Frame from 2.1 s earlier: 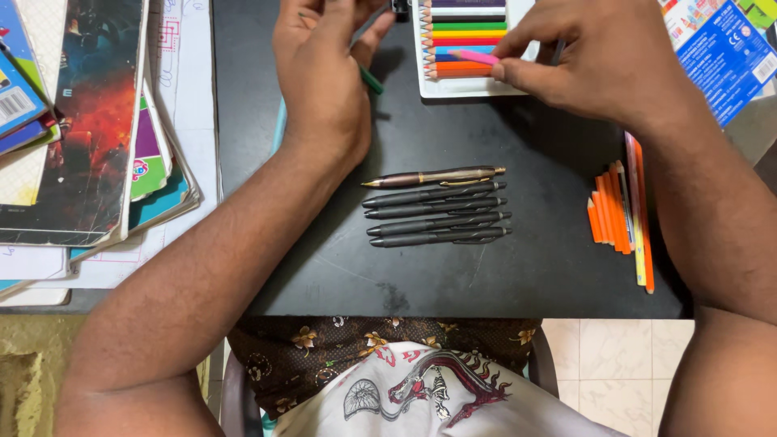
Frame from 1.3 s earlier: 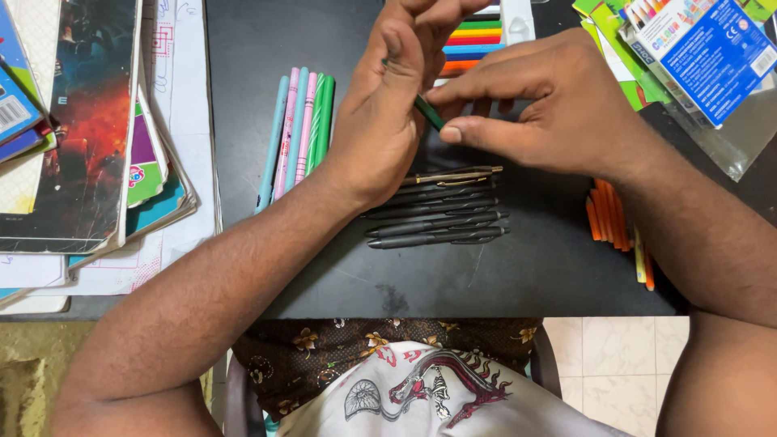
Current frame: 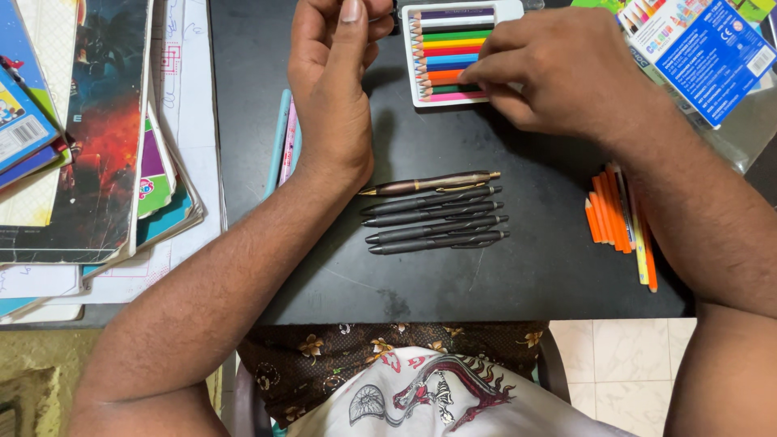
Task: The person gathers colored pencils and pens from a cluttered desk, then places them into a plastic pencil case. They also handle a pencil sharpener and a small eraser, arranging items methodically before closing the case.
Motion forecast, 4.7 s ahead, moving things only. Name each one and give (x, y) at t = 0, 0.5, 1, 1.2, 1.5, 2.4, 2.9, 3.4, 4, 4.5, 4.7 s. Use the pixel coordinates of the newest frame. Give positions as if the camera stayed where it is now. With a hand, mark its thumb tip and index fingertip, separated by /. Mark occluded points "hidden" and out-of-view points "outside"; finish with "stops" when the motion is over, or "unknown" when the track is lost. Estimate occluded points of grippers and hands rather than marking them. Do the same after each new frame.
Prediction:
short dark green colored pencil: (454, 89) (481, 71) stops
small black pencil sharpener: (396, 18) (396, 18) (396, 18) (411, 23) (433, 29) (504, 51) outside (536, 30) hidden hidden hidden
left hand: (352, 7)/(370, 10) (349, 7)/outside (395, 40)/outside (385, 34)/outside (392, 37)/(386, 7) (487, 75)/(488, 24) (481, 121)/outside (466, 143)/outside (475, 130)/outside (477, 133)/outside (473, 131)/outside
right hand: (485, 93)/(476, 80) (558, 17)/(564, 1) (518, 104)/outside (535, 83)/outside (567, 62)/outside (512, 88)/(505, 10) (560, 36)/outside (543, 49)/(530, 10) (539, 45)/(525, 30) stops

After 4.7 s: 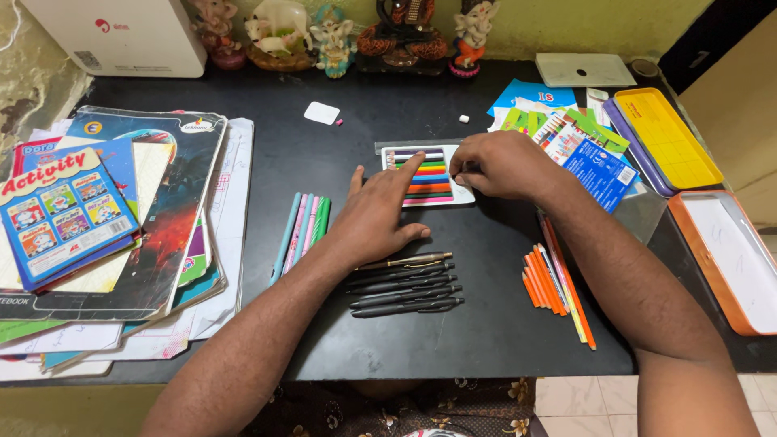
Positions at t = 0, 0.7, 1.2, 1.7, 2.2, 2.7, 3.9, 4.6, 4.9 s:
blue cardboard colored pencil box: (588, 164) (583, 177) (496, 133) (445, 187) (429, 182) (421, 175) (402, 141) (419, 147) (426, 127)
left hand: (426, 236)/(418, 153) (425, 232)/(420, 157) (447, 209)/(429, 136) (451, 238)/(433, 151) (448, 227)/(434, 162) (393, 175)/(390, 165) (367, 144)/(354, 143) (363, 149)/(377, 138) (373, 151)/(381, 128)
right hand: (466, 179)/(455, 171) (550, 181)/(556, 109) (495, 192)/(487, 76) (450, 235)/(441, 154) (432, 224)/(443, 185) (437, 222)/(415, 188) (450, 172)/(440, 170) (468, 160)/(473, 169) (479, 128)/(484, 128)

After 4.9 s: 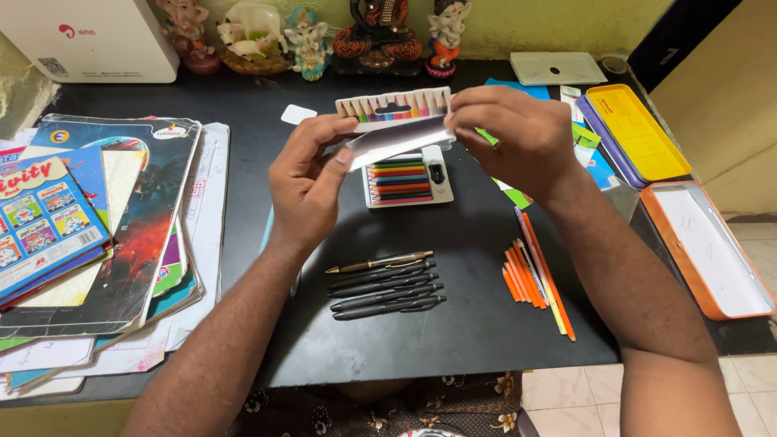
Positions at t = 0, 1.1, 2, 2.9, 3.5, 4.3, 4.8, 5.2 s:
blue cardboard colored pencil box: (395, 124) (401, 126) (382, 122) (376, 128) (336, 112) (305, 111) (307, 122) (306, 120)
left hand: (346, 150)/(352, 126) (358, 157)/(363, 143) (358, 160)/(366, 135) (371, 172)/(366, 134) (349, 158)/(340, 119) (324, 149)/(311, 109) (316, 159)/(311, 111) (322, 155)/(316, 110)
right hand: (451, 124)/(455, 123) (444, 136)/(453, 110) (440, 134)/(440, 95) (436, 138)/(438, 91) (413, 203)/(414, 138) (417, 222)/(410, 137) (421, 222)/(408, 138) (422, 212)/(410, 129)

